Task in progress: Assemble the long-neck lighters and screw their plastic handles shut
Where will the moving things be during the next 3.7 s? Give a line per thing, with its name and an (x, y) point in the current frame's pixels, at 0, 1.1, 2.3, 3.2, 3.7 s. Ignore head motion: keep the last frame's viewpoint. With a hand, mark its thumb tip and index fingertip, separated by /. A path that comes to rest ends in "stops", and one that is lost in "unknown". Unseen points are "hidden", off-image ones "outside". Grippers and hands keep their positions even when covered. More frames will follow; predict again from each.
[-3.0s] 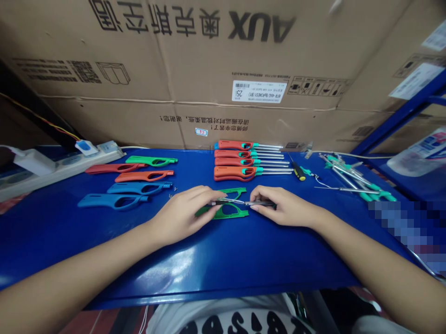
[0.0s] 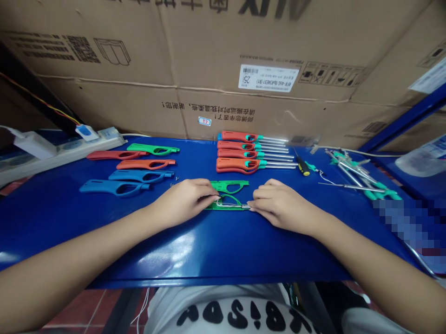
green plastic handle half: (223, 204) (224, 205) (224, 204) (230, 211) (230, 210)
left hand: (218, 198)/(220, 201) (222, 204)/(228, 204) (218, 218)/(225, 197) (227, 219)/(235, 210) (225, 219)/(238, 211)
right hand: (251, 207)/(254, 212) (244, 211)/(243, 210) (248, 213)/(246, 213) (250, 208)/(247, 209) (251, 217)/(264, 220)

